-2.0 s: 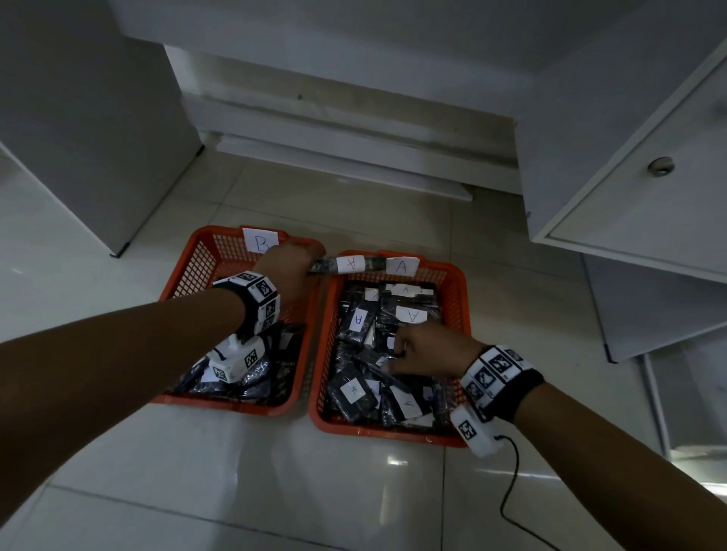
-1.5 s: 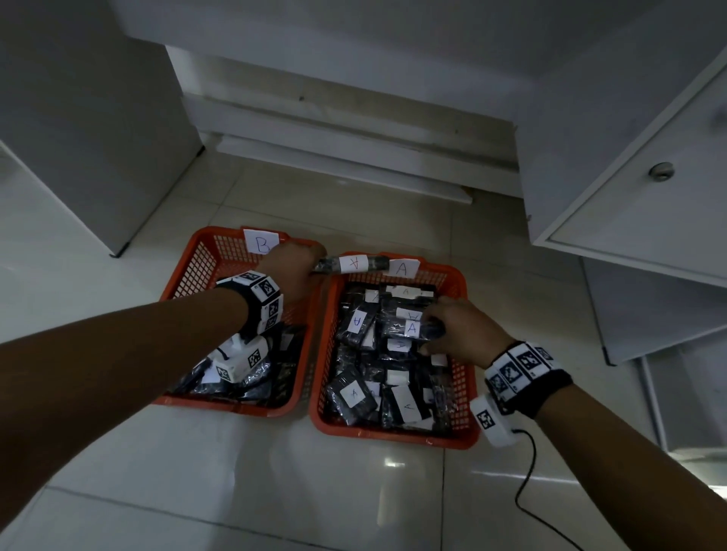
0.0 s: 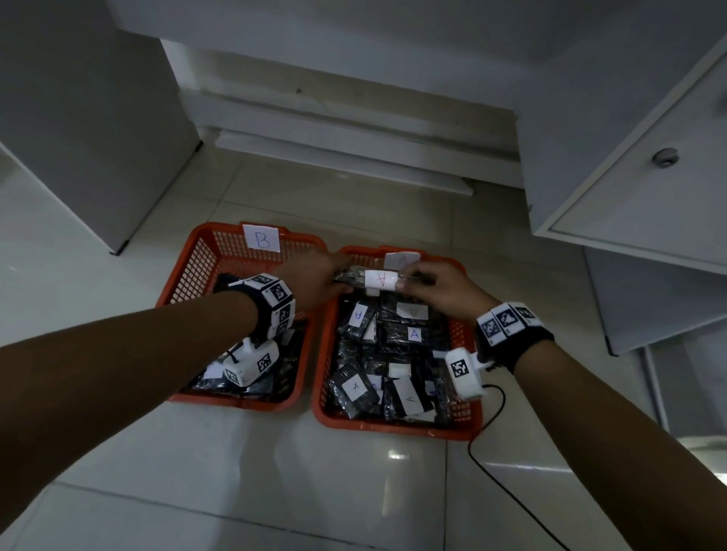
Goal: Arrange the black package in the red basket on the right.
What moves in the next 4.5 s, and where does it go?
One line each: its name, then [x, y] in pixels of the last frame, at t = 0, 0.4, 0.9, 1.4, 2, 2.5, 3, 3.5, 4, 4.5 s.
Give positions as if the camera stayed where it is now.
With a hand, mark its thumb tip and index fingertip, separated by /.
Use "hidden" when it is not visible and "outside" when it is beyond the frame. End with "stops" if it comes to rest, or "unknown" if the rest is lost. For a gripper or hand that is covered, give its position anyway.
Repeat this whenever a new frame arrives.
long black package with red A label: [381, 279] [433, 298] [426, 311] [396, 363] stops
black package with narrow blue A label: [358, 315] [358, 315] [358, 315] [358, 315] [361, 313] [355, 281] [317, 243] stops
small black package with square label: [354, 387] [353, 391] [356, 326] [371, 277] [382, 278] [388, 278] [402, 281] stops
left hand: [348, 288]/[350, 272] [375, 389]/[373, 353] [363, 327]/[353, 325] [365, 268]/[365, 273] [375, 329]/[350, 299] [377, 298]/[349, 295] [341, 253]/[314, 264] [341, 252]/[317, 258] stops
right hand: [399, 285]/[395, 279] [449, 305]/[448, 306] [443, 313]/[442, 311] [393, 285]/[395, 270] [398, 289]/[402, 283] [404, 286]/[404, 285] [419, 273]/[420, 278] [357, 295]/[355, 286] [360, 306]/[357, 312] [411, 284]/[417, 283]

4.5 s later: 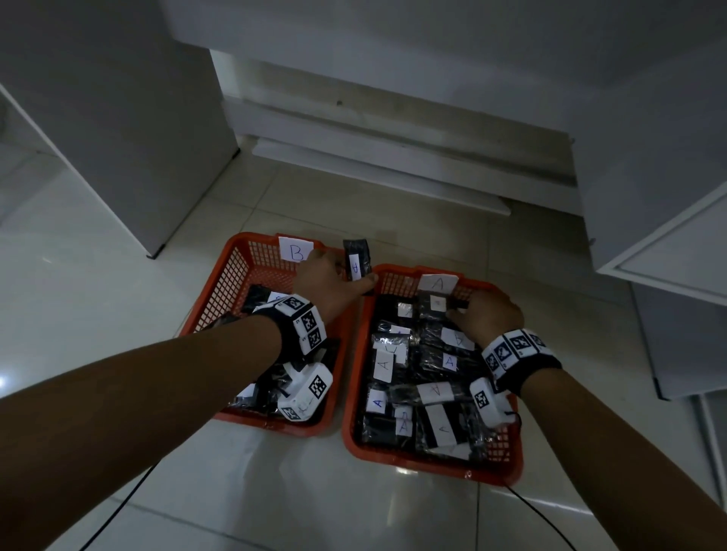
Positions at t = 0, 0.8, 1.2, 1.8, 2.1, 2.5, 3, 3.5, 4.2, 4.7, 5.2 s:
long black package with red A label: [434, 393] [434, 393] [434, 393] [434, 393] [434, 393] [433, 393] [451, 352] [456, 316] stops
black package with narrow blue A label: [357, 261] [363, 260] [365, 259] [365, 264] [376, 276] [401, 281] [392, 275] [366, 275] [360, 270] [371, 270] [366, 271]
small black package with square label: [436, 303] [427, 301] [398, 302] stops
black package with white A label: [384, 365] [384, 365] [384, 365] [384, 365] [384, 365] [384, 365] [384, 365] [384, 365] [412, 338] [412, 365] [407, 381]
left hand: [377, 275]/[356, 273] [382, 274]/[356, 271] [385, 273]/[357, 269] [383, 279]/[358, 270] [392, 293]/[368, 280] [415, 301]/[390, 283] [406, 296]/[379, 277] [383, 296]/[356, 272] [375, 288]/[349, 269] [386, 290]/[360, 270] [380, 291]/[355, 268]
right hand: [448, 308]/[453, 308] [439, 301]/[442, 305] [409, 301]/[413, 314] [410, 304]/[408, 311] [446, 325]/[436, 321] [453, 403]/[443, 379] [467, 361]/[465, 350] [452, 351]/[450, 342] [420, 347]/[424, 322] [417, 359]/[415, 345] [416, 370]/[416, 364]

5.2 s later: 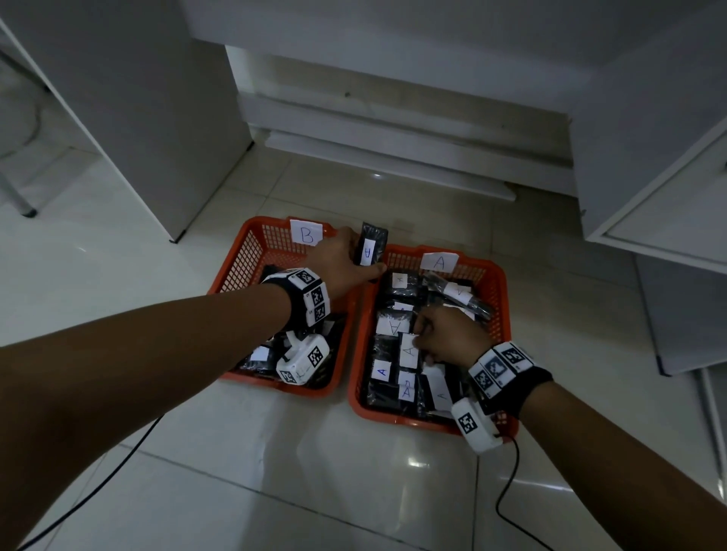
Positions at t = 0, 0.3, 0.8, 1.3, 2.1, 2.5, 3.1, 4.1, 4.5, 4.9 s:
black package with narrow blue A label: [370, 247] [381, 256] [438, 279] [477, 279] [422, 356] stops
black package with white A label: [409, 350] [409, 349] [409, 349] [411, 343] [385, 277] [396, 288] [389, 288] [368, 261] [361, 257] [351, 250]
black package with long A label: [440, 392] [440, 392] [440, 392] [440, 392] [440, 392] [440, 392] [439, 391] [462, 328] stops
black package with long white label: [451, 415] [451, 415] [451, 415] [451, 415] [451, 415] [451, 415] [451, 415] [440, 405] [435, 346] [436, 289]
left hand: [383, 265]/[361, 245] [397, 276]/[373, 255] [421, 298]/[415, 267] [417, 367]/[410, 316] [392, 294]/[380, 271] [407, 303]/[395, 278] [403, 305]/[389, 281] [382, 274]/[368, 256] [376, 268]/[364, 251] [369, 258]/[350, 249]
right hand: [418, 341]/[418, 336] [412, 323]/[425, 324] [455, 273]/[456, 271] [496, 276]/[502, 268] [443, 353]/[443, 344] [430, 356]/[424, 342] [435, 405]/[423, 375] [437, 410]/[436, 391] [434, 332]/[432, 336] [439, 277]/[431, 272]

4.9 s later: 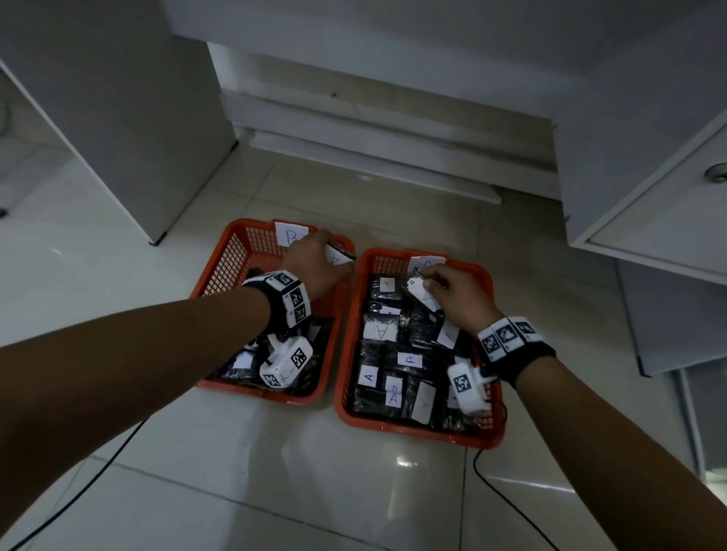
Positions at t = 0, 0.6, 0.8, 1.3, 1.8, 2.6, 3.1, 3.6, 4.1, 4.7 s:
black package with white A label: [337, 255] [337, 259] [344, 260] [363, 275] [401, 279] [392, 282] [388, 280] [383, 280] [374, 277] [365, 271]
black package with long white label: [424, 293] [383, 293] [384, 291] [390, 295] stops
left hand: [355, 262]/[337, 253] [354, 267]/[335, 257] [360, 269]/[343, 258] [377, 288]/[362, 273] [416, 295]/[404, 273] [408, 296]/[395, 269] [404, 294]/[391, 269] [400, 295]/[386, 271] [373, 274]/[371, 266] [368, 270]/[362, 265]
right hand: [426, 281]/[418, 275] [391, 282]/[379, 278] [391, 292]/[380, 285] [448, 357]/[453, 350] [483, 396]/[467, 390] [478, 398]/[463, 401] [449, 373]/[438, 382] [442, 377]/[430, 383] [428, 330]/[423, 313] [404, 328]/[387, 307]

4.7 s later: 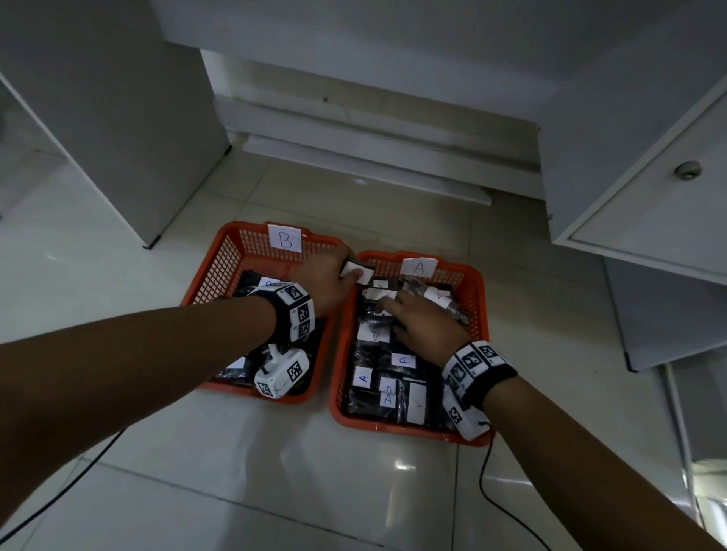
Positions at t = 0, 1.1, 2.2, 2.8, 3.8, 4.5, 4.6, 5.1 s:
long black package with red A label: [436, 298] [436, 298] [436, 298] [436, 298] [436, 298] [435, 297] [436, 298] [383, 296]
black package with white A label: [357, 272] [356, 273] [361, 269] [358, 273] [355, 275] [352, 272] [353, 273] [351, 252]
black package with wide A label: [374, 332] [392, 334] [385, 375] [378, 376] stops
left hand: [359, 270]/[353, 265] [358, 269]/[353, 264] [362, 267]/[357, 262] [359, 270]/[353, 264] [358, 272]/[352, 266] [352, 270]/[347, 265] [353, 271]/[348, 266] [351, 249]/[345, 248]
right hand: [396, 327]/[379, 307] [400, 321]/[397, 316] [400, 371]/[394, 366] [403, 355]/[396, 344] [388, 339]/[382, 314] [450, 312]/[443, 298] [450, 316]/[444, 301] [383, 311]/[395, 312]

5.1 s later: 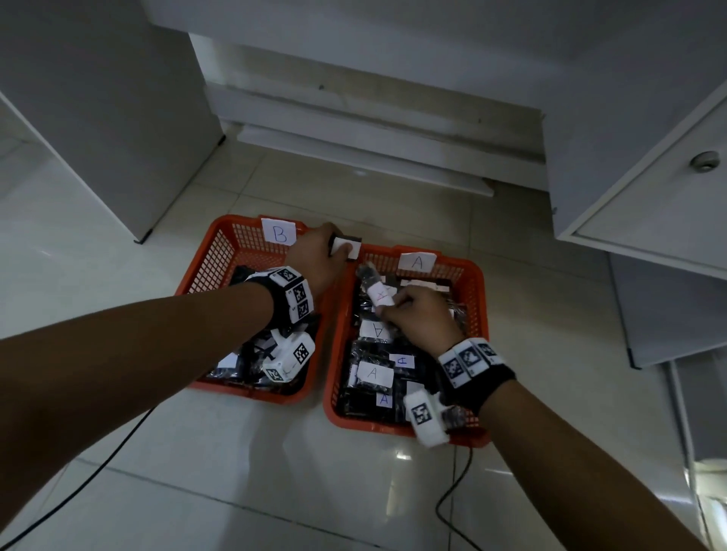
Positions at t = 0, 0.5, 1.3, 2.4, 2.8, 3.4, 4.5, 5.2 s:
long black package with red A label: [379, 293] [360, 300] [363, 290] [363, 290] [363, 290] [363, 290] [363, 290] hidden
black package with white A label: [346, 247] [328, 251] [453, 312] [482, 301] [455, 283] [455, 289] stops
black package with long A label: [436, 327] [436, 327] [436, 327] [436, 298] [406, 286] [402, 286] [448, 315] [465, 343]
left hand: [346, 244]/[340, 243] [328, 247]/[327, 244] [438, 316]/[434, 301] [440, 323]/[436, 279] [417, 307]/[406, 269] [413, 306]/[403, 266] [450, 340]/[445, 278] [399, 305]/[393, 281]
right hand: [379, 309]/[392, 309] [365, 317]/[369, 321] [458, 325]/[455, 312] [494, 304]/[495, 309] [463, 281]/[466, 283] [456, 296]/[445, 282] [448, 321]/[451, 300] [472, 332]/[469, 327]

